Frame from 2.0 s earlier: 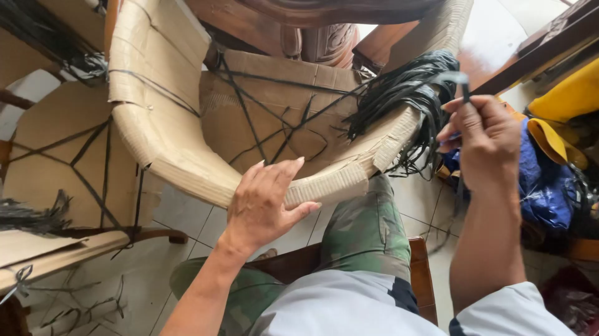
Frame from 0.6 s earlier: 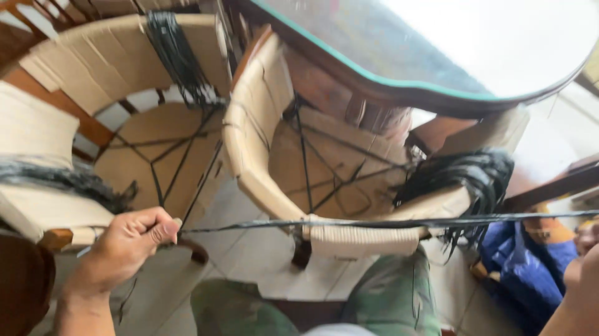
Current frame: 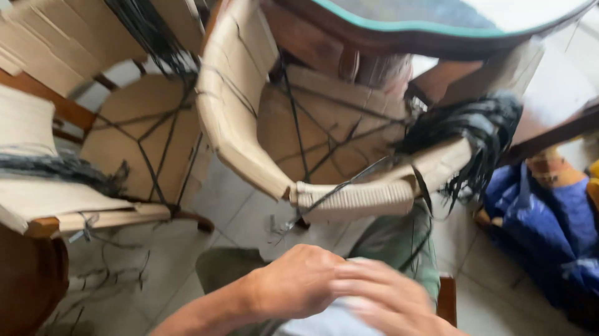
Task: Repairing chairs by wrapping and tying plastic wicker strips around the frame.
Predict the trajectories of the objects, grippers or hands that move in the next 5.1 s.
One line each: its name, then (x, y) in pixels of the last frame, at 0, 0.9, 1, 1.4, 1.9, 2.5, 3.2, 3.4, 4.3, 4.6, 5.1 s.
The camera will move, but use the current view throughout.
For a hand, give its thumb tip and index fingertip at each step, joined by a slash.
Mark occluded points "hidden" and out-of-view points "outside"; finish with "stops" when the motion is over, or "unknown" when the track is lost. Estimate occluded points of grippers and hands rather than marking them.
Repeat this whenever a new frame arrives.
black plastic strip: (342, 187) (314, 182) (316, 185) (320, 194) (311, 168) (338, 160) (326, 187) (322, 186) (330, 193) (332, 190) (331, 182)
left hand: (342, 284)/(335, 284) (325, 154)/(322, 157) (326, 159)/(318, 165) (330, 185)/(319, 186) (314, 145)/(316, 152) (328, 166)/(327, 173) (328, 176)/(324, 191) (325, 169)/(317, 189) (340, 176)/(333, 179) (338, 167)/(327, 177) (343, 163)/(332, 170)
right hand: (355, 323)/(349, 284) (323, 230)/(325, 224) (323, 230)/(325, 224) (327, 231)/(328, 229) (329, 240)/(330, 241) (347, 207)/(346, 213) (340, 164)/(340, 168) (332, 167)/(332, 168) (379, 175)/(379, 138) (342, 188)/(349, 171) (324, 185)/(329, 177)

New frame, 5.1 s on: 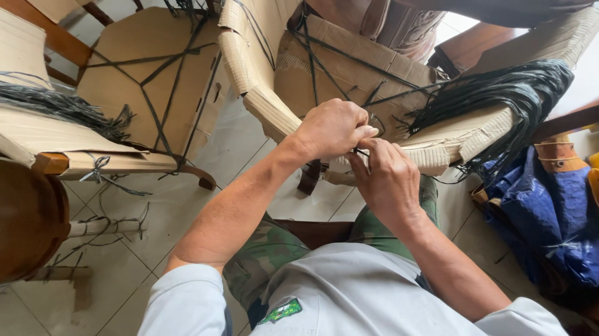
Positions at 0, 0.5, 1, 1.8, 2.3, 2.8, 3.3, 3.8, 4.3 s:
black plastic strip: (357, 150) (347, 153) (351, 161) (350, 176) (361, 145) (362, 157) (348, 142) (357, 147) (347, 155)
left hand: (372, 132)/(357, 138) (349, 106)/(346, 108) (350, 153)/(341, 148) (359, 150)/(357, 160) (354, 167)/(354, 165) (358, 162)/(357, 161) (351, 157)/(350, 138) (345, 167)/(350, 129) (346, 162)/(348, 149)
right hand: (349, 153)/(357, 144) (353, 152)/(350, 160) (354, 153)/(353, 156) (364, 208)/(363, 211) (366, 145)/(358, 137) (366, 159)/(368, 163) (353, 165)/(351, 139) (357, 157)/(361, 153) (355, 163)/(349, 151)

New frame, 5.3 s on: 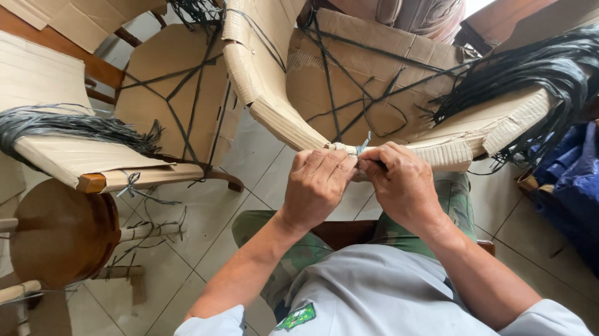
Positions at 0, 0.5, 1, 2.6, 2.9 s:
black plastic strip: (361, 151) (364, 151) (361, 171) (409, 164) (409, 164)
black plastic strip: hidden hidden hidden (575, 108) (553, 97)
left hand: (357, 162)/(355, 159) (361, 159)/(357, 158) (350, 156)/(346, 155) (364, 146)/(373, 117) (532, 148)/(535, 89)
right hand: (360, 164)/(363, 163) (363, 165)/(364, 163) (367, 178)/(371, 180) (586, 117)/(573, 119) (594, 116)/(561, 117)

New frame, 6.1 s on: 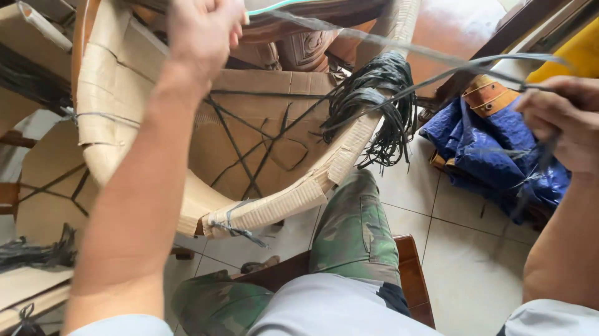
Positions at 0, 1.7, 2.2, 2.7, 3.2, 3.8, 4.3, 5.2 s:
black plastic strip: (421, 52) (239, 89) (133, 165) (274, 212) (215, 193) (157, 208) (135, 178) (137, 177)
left hand: (236, 8)/(243, 27) (133, 103)/(149, 114) (83, 204)/(107, 205) (257, 213)/(260, 208) (207, 195)/(212, 191) (118, 196)/(134, 196) (144, 179)/(151, 180) (123, 165)/(139, 176)
right hand: (537, 94)/(523, 100) (271, 51)/(248, 22) (168, 129)/(176, 135) (267, 151)/(271, 148) (240, 166)/(251, 161) (174, 165)/(188, 165) (123, 167)/(133, 164) (136, 183)/(126, 177)

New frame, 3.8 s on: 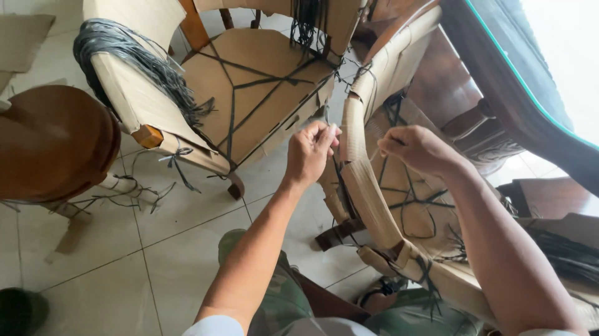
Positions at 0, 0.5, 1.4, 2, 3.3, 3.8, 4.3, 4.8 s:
black plastic strip: (335, 161) (373, 135) (362, 131) (365, 138) (374, 136) (361, 134) (368, 125) (369, 126)
left hand: (335, 127)/(338, 137) (383, 146)/(379, 148) (361, 111)/(357, 129) (376, 145)/(370, 138) (377, 140)/(375, 134) (367, 125)/(362, 127) (364, 139)/(365, 111) (364, 136)/(372, 110)
right hand: (386, 149)/(388, 158) (384, 122)/(385, 126) (368, 139)/(369, 127) (376, 138)/(372, 136) (386, 121)/(383, 124) (376, 134)/(369, 133) (370, 132)/(370, 132) (368, 131)/(371, 125)

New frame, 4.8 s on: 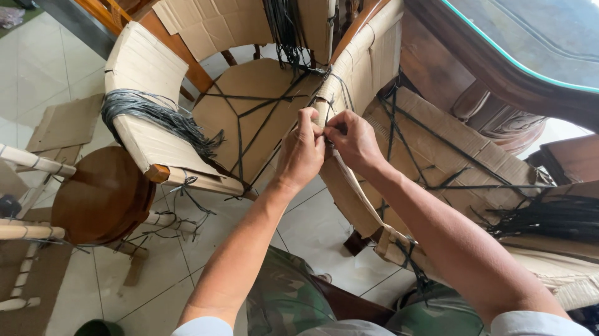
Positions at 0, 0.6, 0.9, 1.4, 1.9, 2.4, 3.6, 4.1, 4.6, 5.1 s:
black plastic strip: (326, 129) (321, 133) (320, 139) (324, 140) (322, 141) (313, 136) (332, 138) (332, 138) (332, 138) hidden
black plastic strip: hidden hidden hidden hidden hidden hidden outside (592, 242) (509, 222) (419, 129)
left hand: (320, 139)/(317, 115) (315, 137)/(312, 115) (313, 137)/(316, 120) (323, 140)/(320, 138) (312, 137)/(313, 144) (310, 170)/(297, 149) (376, 210)/(375, 196) (382, 207)/(378, 190) (450, 206)/(446, 152) (422, 145)/(436, 111)
right hand: (325, 133)/(328, 127) (323, 140)/(320, 133) (323, 140)/(322, 136) (327, 138)/(324, 140) (326, 138)/(326, 136) (329, 125)/(327, 113) outside outside (534, 192)/(539, 192) (441, 119)/(429, 128)

